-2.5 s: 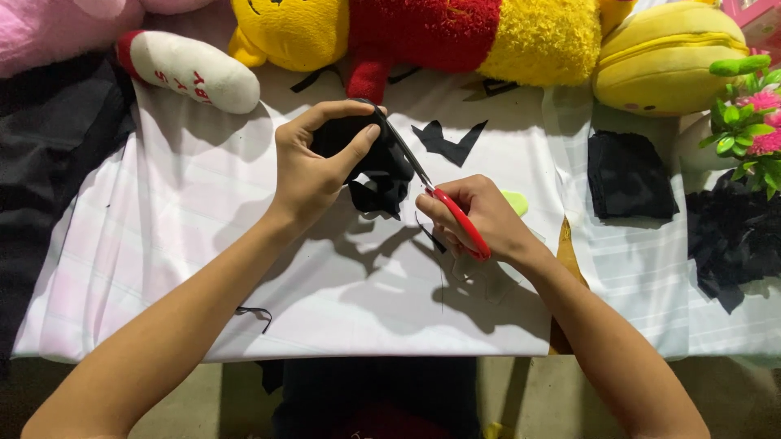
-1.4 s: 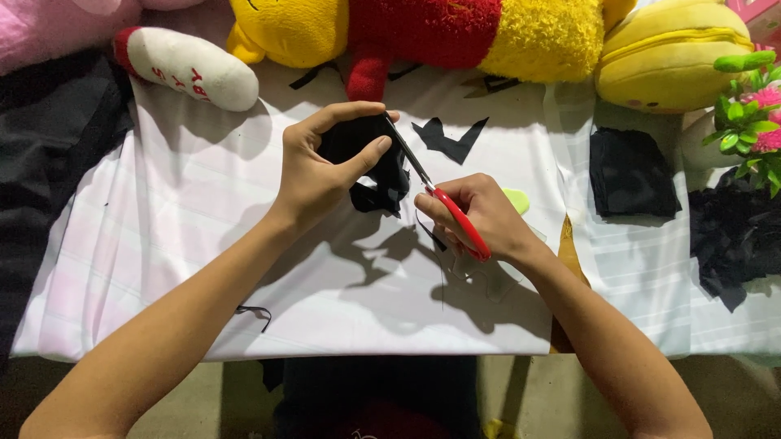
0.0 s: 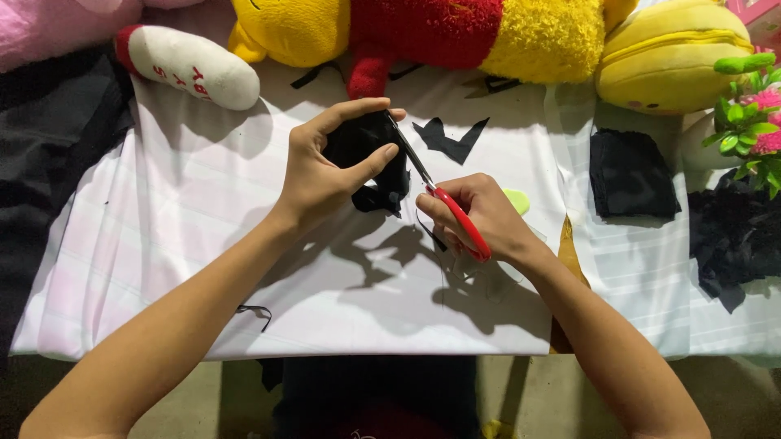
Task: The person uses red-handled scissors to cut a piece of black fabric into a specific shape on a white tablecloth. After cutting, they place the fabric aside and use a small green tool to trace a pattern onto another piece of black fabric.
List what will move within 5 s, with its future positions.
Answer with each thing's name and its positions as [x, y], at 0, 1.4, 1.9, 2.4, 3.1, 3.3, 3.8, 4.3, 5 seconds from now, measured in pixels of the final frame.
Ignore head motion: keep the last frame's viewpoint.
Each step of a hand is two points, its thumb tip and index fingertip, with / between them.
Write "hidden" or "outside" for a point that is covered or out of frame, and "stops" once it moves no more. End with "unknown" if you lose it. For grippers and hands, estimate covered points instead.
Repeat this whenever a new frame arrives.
left hand: [398, 152]/[389, 100] [383, 128]/[384, 95] [390, 139]/[387, 95] [397, 147]/[392, 99] [396, 146]/[391, 99] [398, 148]/[393, 100] [383, 126]/[380, 92] [384, 126]/[376, 113] [377, 126]/[371, 119]

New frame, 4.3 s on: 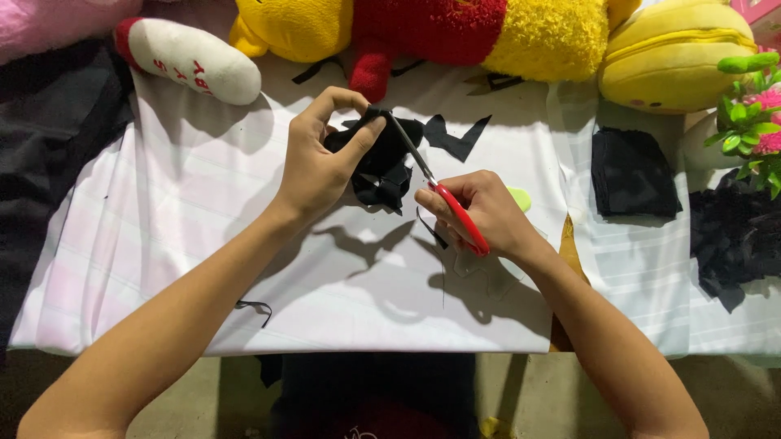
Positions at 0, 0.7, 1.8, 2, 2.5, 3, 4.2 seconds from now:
left hand: [386, 123]/[378, 109] [379, 123]/[373, 116] [383, 124]/[393, 108] [386, 128]/[393, 106] [379, 128]/[380, 99] [386, 136]/[385, 103] [389, 144]/[391, 106]

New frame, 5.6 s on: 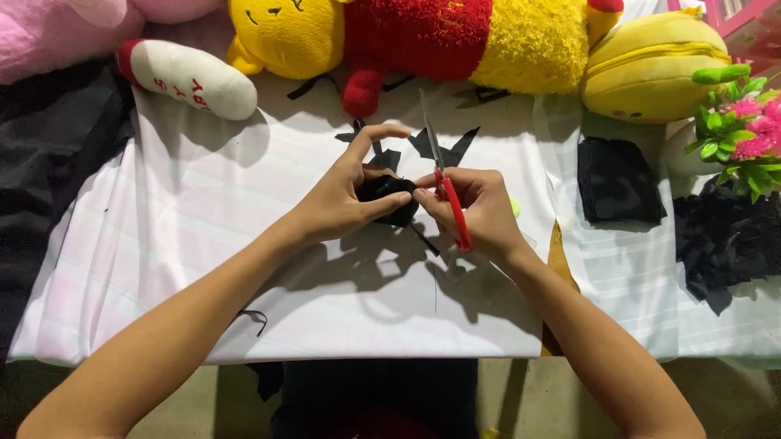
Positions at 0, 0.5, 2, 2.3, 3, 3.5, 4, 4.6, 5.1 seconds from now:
red-handled scissors: [443, 178] [461, 161] [459, 158] [458, 161] [440, 201] stops
black fabric piece: [388, 198] [392, 179] [389, 187] [375, 172] [356, 174] stops
left hand: [408, 200]/[409, 133] [402, 194]/[397, 173] [407, 188]/[417, 179] [396, 167]/[398, 148] [384, 166]/[381, 139] [382, 176]/[384, 149] [380, 179]/[385, 149] [382, 176]/[385, 145] [383, 175]/[387, 142]
right hand: [417, 196]/[415, 191] [431, 182]/[429, 189] [430, 180]/[429, 188] [443, 168]/[432, 194] [436, 215]/[452, 246] [433, 223]/[455, 247] stops

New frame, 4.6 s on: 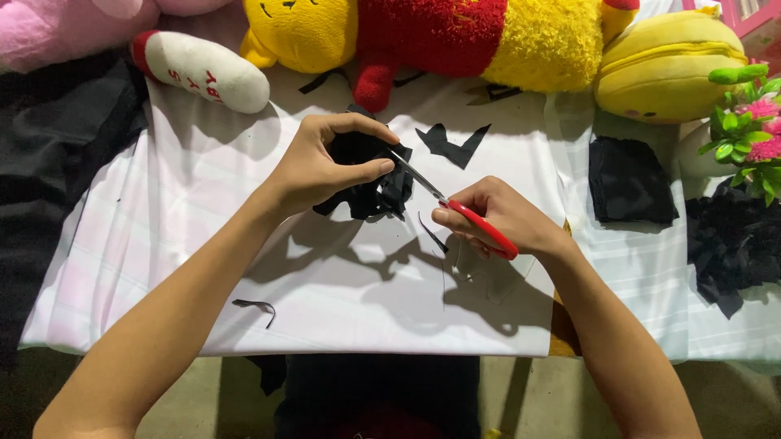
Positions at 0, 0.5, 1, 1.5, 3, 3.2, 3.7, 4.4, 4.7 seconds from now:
black fabric piece: [364, 172] [364, 170] [369, 171] [371, 172] [373, 155] stops
left hand: [391, 173]/[394, 141] [392, 171]/[395, 139] [397, 176]/[400, 145] [400, 180]/[402, 147] [389, 147]/[391, 105] [388, 145]/[391, 114] [365, 130]/[383, 132] [392, 150]/[392, 111] [403, 164]/[403, 118]

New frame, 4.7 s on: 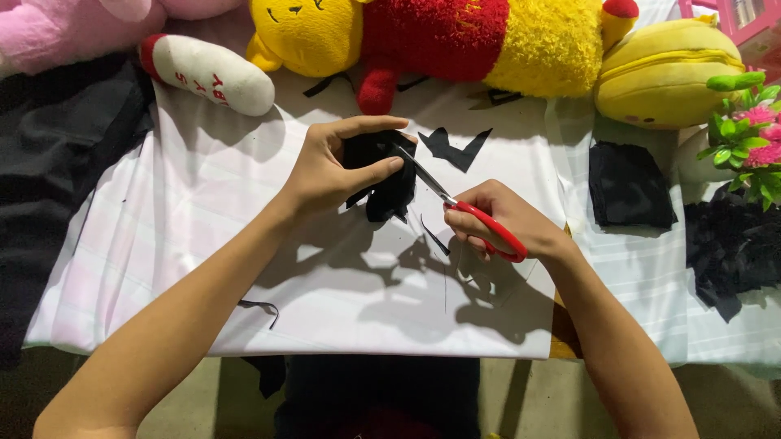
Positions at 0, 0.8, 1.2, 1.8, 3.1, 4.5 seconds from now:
red-handled scissors: [451, 201] [449, 202] [449, 202] [450, 200] [480, 159] [449, 197]
black fabric piece: [379, 162] [388, 170] [388, 170] [385, 166] [408, 172] [379, 160]
left hand: [406, 167]/[407, 121] [413, 182]/[415, 134] [412, 180]/[414, 134] [409, 173]/[414, 128] [414, 179]/[412, 135] [397, 153]/[393, 118]
right hand: [443, 213]/[467, 245] [440, 214]/[466, 247] [440, 215]/[469, 246] [440, 213]/[469, 245] [450, 182]/[445, 187] [443, 208]/[449, 239]

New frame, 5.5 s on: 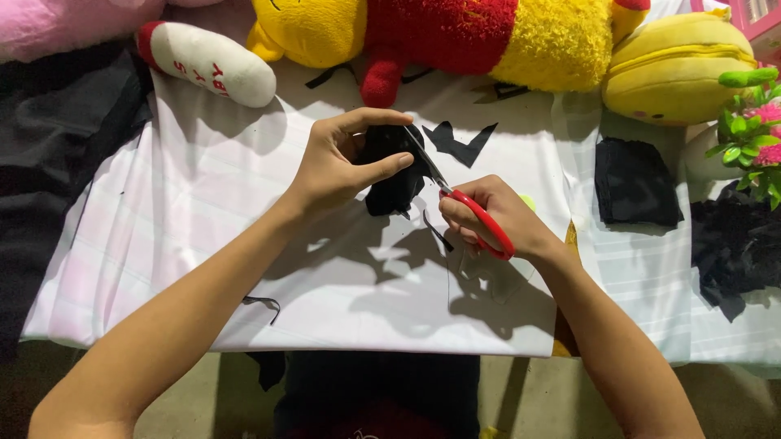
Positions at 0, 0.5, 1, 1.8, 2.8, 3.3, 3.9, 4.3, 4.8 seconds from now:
red-handled scissors: [449, 190] [448, 190] [447, 189] [451, 190] [450, 189] [450, 189] [449, 189] [449, 187] [463, 165]
black fabric piece: [393, 160] [393, 160] [391, 156] [390, 159] [397, 164] [399, 165] [398, 164] [397, 156] [408, 171]
left hand: [411, 162]/[409, 118] [411, 163]/[408, 116] [406, 148]/[408, 111] [399, 142]/[398, 113] [419, 159]/[414, 110] [421, 159]/[414, 108] [419, 159]/[415, 108] [410, 141]/[408, 104] [408, 150]/[406, 118]
right hand: [442, 204]/[455, 236] [439, 205]/[455, 238] [438, 202]/[458, 237] [439, 203]/[460, 236] [440, 202]/[459, 236] [439, 201]/[459, 237] [436, 196]/[462, 239] [440, 195]/[459, 236] [449, 170]/[453, 207]

